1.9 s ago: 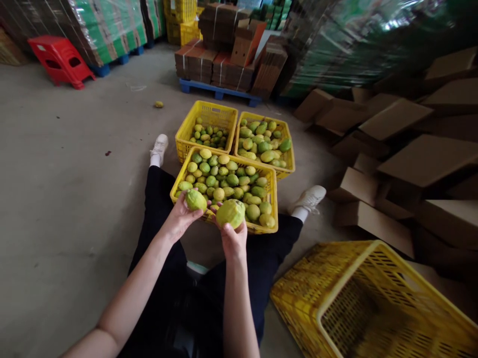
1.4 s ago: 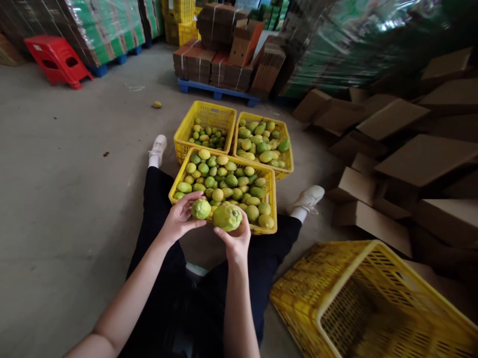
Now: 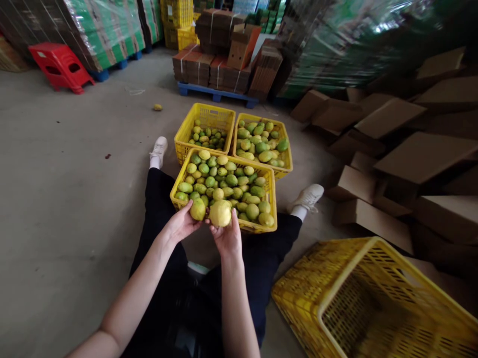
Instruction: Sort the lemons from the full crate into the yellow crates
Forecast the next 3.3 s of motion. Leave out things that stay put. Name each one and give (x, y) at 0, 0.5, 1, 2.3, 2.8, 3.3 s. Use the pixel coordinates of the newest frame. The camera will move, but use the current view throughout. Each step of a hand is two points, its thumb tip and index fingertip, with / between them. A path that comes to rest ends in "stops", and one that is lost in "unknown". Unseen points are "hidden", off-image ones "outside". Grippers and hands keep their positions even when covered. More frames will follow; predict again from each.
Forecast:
large yellow-green lemon: (220, 213) (225, 211) (220, 212) (227, 248) (254, 188) (284, 131)
left hand: (195, 198)/(206, 204) (202, 212)/(195, 197) (199, 207)/(200, 195) (193, 199)/(195, 203) (194, 201)/(196, 204) (194, 203)/(197, 205)
right hand: (232, 206)/(216, 206) (218, 218)/(235, 209) (220, 220)/(228, 205) (231, 236)/(222, 236) (256, 179)/(254, 183) (289, 127)/(281, 131)

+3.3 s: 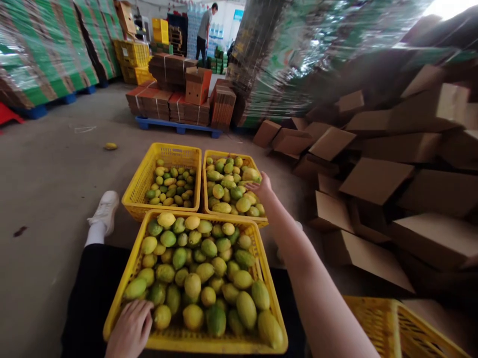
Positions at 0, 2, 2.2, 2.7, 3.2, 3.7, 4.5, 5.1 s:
smooth yellow-green lemon: hidden hidden outside outside (114, 317) (114, 260) (112, 244) (125, 246)
right hand: (256, 171)/(249, 174) outside outside outside outside (222, 305)/(221, 286) (203, 317)/(204, 299) (156, 275)/(153, 267)

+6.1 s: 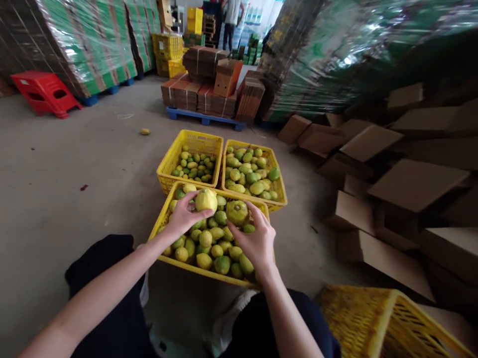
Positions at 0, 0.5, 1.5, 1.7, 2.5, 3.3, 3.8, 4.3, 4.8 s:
smooth yellow-green lemon: (206, 202) (209, 199) (201, 196) (207, 201) (197, 206) (190, 211) (192, 215) (190, 210) (187, 204)
large bumpy yellow-green lemon: (238, 212) (231, 206) (229, 203) (230, 201) (216, 216) (219, 224) (216, 225) (215, 221) (219, 213)
left hand: (215, 211)/(208, 194) (218, 213)/(214, 189) (213, 207)/(202, 188) (215, 212)/(210, 193) (203, 196)/(203, 197) (194, 194)/(200, 202) (198, 198)/(204, 210) (193, 195)/(201, 200) (183, 195)/(197, 201)
right hand: (231, 218)/(242, 201) (226, 212)/(238, 194) (218, 208)/(236, 196) (220, 208)/(240, 196) (216, 205)/(216, 203) (228, 204)/(213, 213) (223, 207)/(212, 214) (221, 205)/(212, 210) (222, 203)/(216, 205)

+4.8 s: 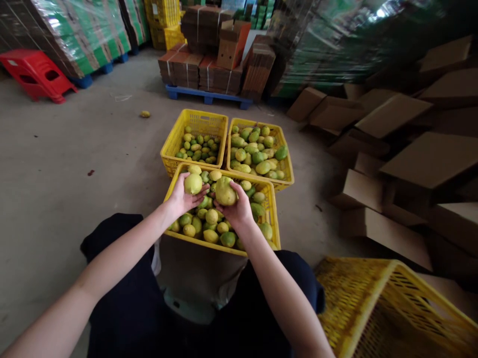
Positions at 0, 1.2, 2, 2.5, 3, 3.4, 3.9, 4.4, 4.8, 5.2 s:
smooth yellow-green lemon: (193, 184) (199, 187) (207, 183) (197, 191) (190, 188) (190, 186) (195, 188) (192, 190) (202, 203) (197, 221)
large bumpy yellow-green lemon: (226, 191) (229, 193) (237, 182) (237, 193) (233, 196) (237, 195) (236, 195) (227, 194) (214, 192) (195, 194)
left hand: (189, 175)/(203, 181) (195, 177)/(207, 181) (210, 192)/(210, 171) (202, 172)/(205, 178) (189, 173)/(193, 175) (187, 171)/(189, 174) (190, 178)/(201, 177) (193, 175)/(198, 175) (204, 189)/(212, 177) (190, 174)/(200, 183)
right hand: (228, 182)/(222, 183) (234, 182)/(223, 187) (227, 192)/(242, 173) (250, 175)/(233, 180) (240, 186)/(232, 182) (245, 181)/(237, 182) (244, 182)/(234, 182) (230, 177)/(228, 178) (192, 208)/(201, 189) (192, 225)/(190, 208)

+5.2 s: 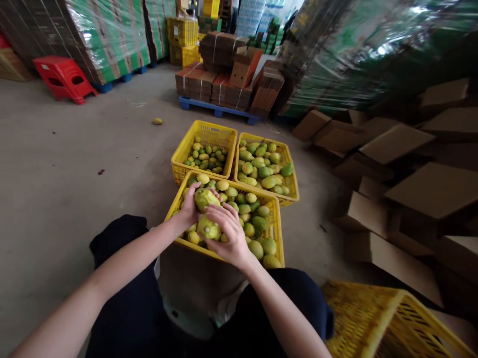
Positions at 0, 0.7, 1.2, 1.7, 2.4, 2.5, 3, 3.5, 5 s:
smooth yellow-green lemon: (208, 228) (224, 209) (223, 210) (228, 209) (236, 206) (236, 208) (235, 207) (236, 211) hidden
large bumpy yellow-green lemon: (206, 201) (204, 205) (204, 206) (208, 200) (210, 200) (211, 200) (204, 199) (204, 196) (188, 185)
left hand: (203, 181)/(212, 191) (202, 187)/(207, 198) (201, 191)/(206, 200) (200, 185)/(213, 186) (207, 189)/(222, 200) (208, 187)/(221, 196) (204, 186)/(216, 188) (204, 180)/(213, 185) (183, 176)/(192, 173)
right hand: (202, 231)/(203, 214) (227, 216)/(222, 202) (224, 216)/(219, 204) (229, 199)/(234, 200) (238, 194)/(229, 201) (238, 194)/(232, 200) (239, 196)/(235, 198) (239, 196)/(236, 198) (221, 200)/(221, 199)

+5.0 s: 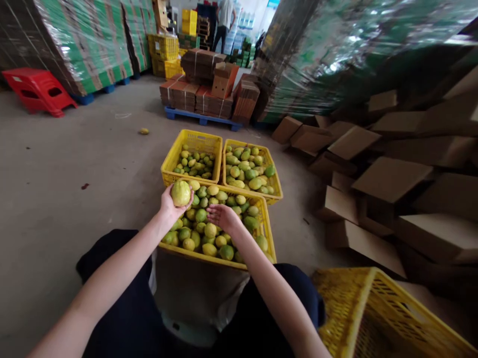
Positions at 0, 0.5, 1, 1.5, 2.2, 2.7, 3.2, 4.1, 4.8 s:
large bumpy yellow-green lemon: (181, 193) (202, 228) (257, 159) hidden hidden hidden hidden hidden hidden
round green lemon: hidden hidden hidden hidden hidden hidden (262, 207) (270, 205) (243, 203)
green lemon: hidden hidden hidden hidden hidden hidden hidden (192, 218) (219, 203)
left hand: (175, 185)/(184, 181) (202, 220)/(204, 219) (249, 145)/(246, 150) (210, 220)/(210, 218) unknown
right hand: (213, 205)/(213, 204) (295, 199)/(300, 196) (299, 198)/(303, 198) (297, 200)/(301, 198) (287, 201)/(291, 199) (271, 198)/(273, 197) (264, 195)/(259, 197) (268, 193)/(271, 196) (234, 210)/(246, 192)

